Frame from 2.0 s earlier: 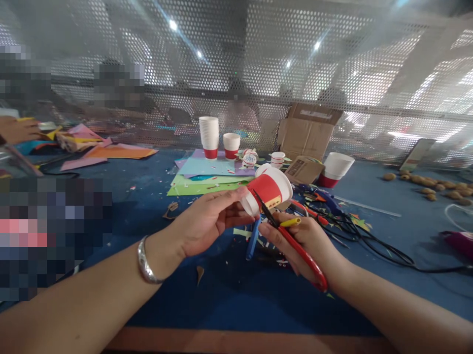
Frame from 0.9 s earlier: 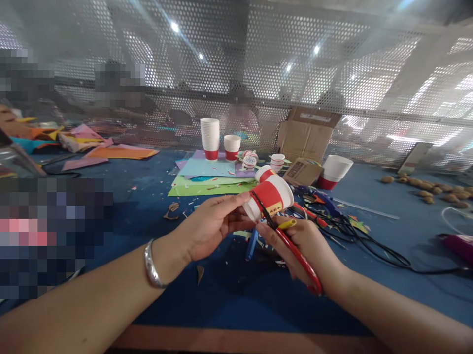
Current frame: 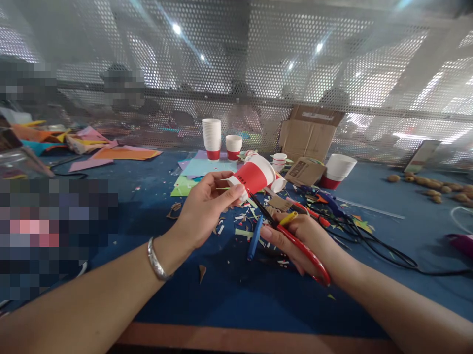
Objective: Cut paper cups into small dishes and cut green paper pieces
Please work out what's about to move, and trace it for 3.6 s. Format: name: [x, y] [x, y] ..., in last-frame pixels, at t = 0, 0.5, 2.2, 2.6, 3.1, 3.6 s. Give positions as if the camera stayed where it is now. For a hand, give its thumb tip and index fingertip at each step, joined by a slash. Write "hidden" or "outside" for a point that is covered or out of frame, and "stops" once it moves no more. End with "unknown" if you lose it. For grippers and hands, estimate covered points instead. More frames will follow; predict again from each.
red and white paper cup (base trimmed into a dish): [251, 179] [250, 178] [263, 192] [265, 187] [262, 189] [265, 193]
left hand: [246, 185]/[237, 176] [244, 185]/[236, 180] [259, 203]/[247, 196] [256, 196]/[247, 186] [256, 200]/[245, 197] [259, 206]/[248, 201]
right hand: [258, 232]/[274, 243] [258, 234]/[284, 255] unknown

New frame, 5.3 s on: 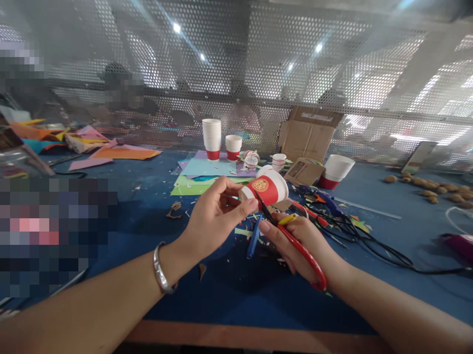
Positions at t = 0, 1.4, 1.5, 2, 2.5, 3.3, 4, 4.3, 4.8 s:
left hand: [259, 202]/[246, 196] [257, 202]/[246, 199] [258, 203]/[245, 199] [258, 201]/[247, 186] [258, 210]/[250, 193] [258, 212]/[252, 196] [257, 214]/[259, 200] [257, 214]/[257, 202] [254, 210]/[255, 197]

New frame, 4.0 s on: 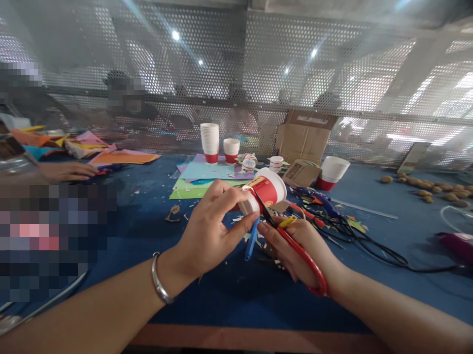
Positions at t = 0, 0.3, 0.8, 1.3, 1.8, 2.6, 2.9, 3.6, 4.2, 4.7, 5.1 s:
red and white paper cup (base trimmed into a dish): [261, 192] [260, 194] [258, 193] [260, 196] [251, 206] [241, 189] [236, 189] [236, 188] [236, 189] [235, 188] [245, 200]
large scissors with red and yellow handles: [285, 235] [285, 234] [284, 232] [288, 230] [287, 230] [298, 222] [301, 236] [300, 241] [292, 244] stops
small dark-handled scissors: hidden hidden hidden hidden hidden [288, 265] [288, 265] [288, 265] [288, 265] [283, 266] [284, 213]
left hand: [254, 216]/[255, 202] [254, 216]/[253, 205] [250, 212]/[251, 199] [254, 220]/[254, 202] [254, 219]/[255, 203] [236, 184]/[239, 177] [233, 186]/[236, 177] [229, 185]/[236, 174] [229, 186]/[233, 173] [231, 186]/[236, 171] [242, 203]/[244, 182]
right hand: [255, 228]/[285, 263] [254, 226]/[284, 263] [252, 226]/[273, 250] [256, 223]/[279, 249] [255, 221]/[286, 252] [273, 218]/[283, 219] [291, 232]/[289, 228] [299, 231]/[285, 219] [288, 261]/[291, 258] [300, 261]/[297, 264] [290, 216]/[290, 217]

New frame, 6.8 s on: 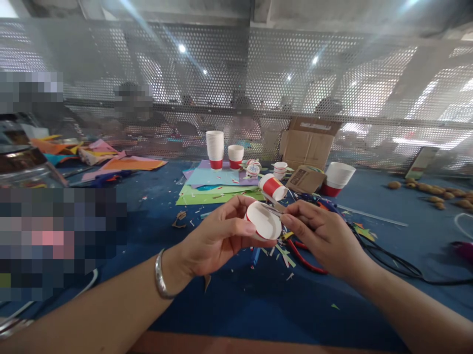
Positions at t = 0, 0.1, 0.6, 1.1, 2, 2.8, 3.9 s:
left hand: [260, 229]/[258, 208] [257, 225]/[258, 207] [252, 220]/[259, 210] [252, 212]/[258, 207] [250, 205]/[266, 207] [252, 206]/[275, 213] [248, 200]/[274, 217]

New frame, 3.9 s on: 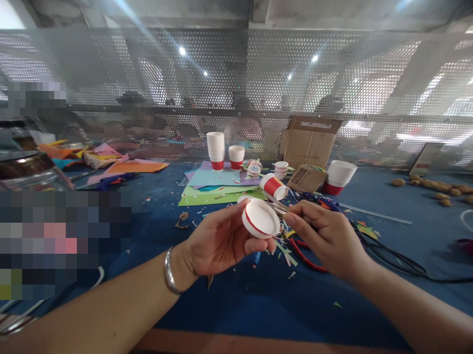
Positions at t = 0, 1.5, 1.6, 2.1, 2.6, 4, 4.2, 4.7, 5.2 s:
red and white paper cup (base trimmed into a dish): [261, 218] [259, 212] [259, 212] [264, 218] [264, 221] [267, 229] stops
left hand: [249, 200]/[275, 217] [257, 209]/[262, 206] [257, 209]/[262, 206] [263, 219]/[262, 207] [262, 224]/[264, 212] [258, 222]/[271, 215] [257, 222]/[269, 215] [258, 219]/[273, 215] [259, 222]/[272, 219]

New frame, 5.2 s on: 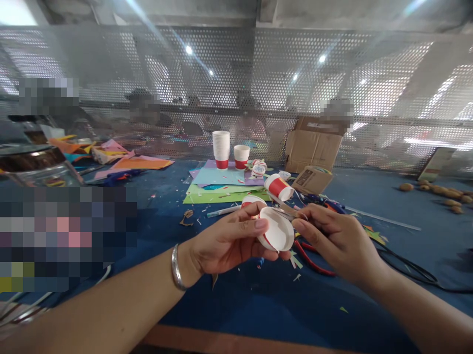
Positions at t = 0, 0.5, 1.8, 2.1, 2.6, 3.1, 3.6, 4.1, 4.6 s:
red and white paper cup (base trimmed into a dish): [276, 229] [274, 229] [267, 214] [269, 214] [275, 226] [278, 232] [276, 233] [273, 224] [275, 229]
small dark-handled scissors: [295, 214] [294, 214] [295, 204] [298, 200] [289, 213] stops
left hand: [268, 222]/[280, 219] [268, 221]/[283, 223] [272, 225]/[269, 197] [278, 235]/[270, 200] [285, 247]/[277, 211] [283, 226]/[282, 217] [284, 239]/[285, 220] [285, 241]/[276, 210] [288, 250]/[280, 216]
right hand: [293, 222]/[296, 234] [293, 221]/[297, 234] [296, 208]/[296, 221] [297, 203]/[298, 218] [280, 221]/[283, 225] [279, 224]/[284, 227] [280, 221]/[283, 227] stops

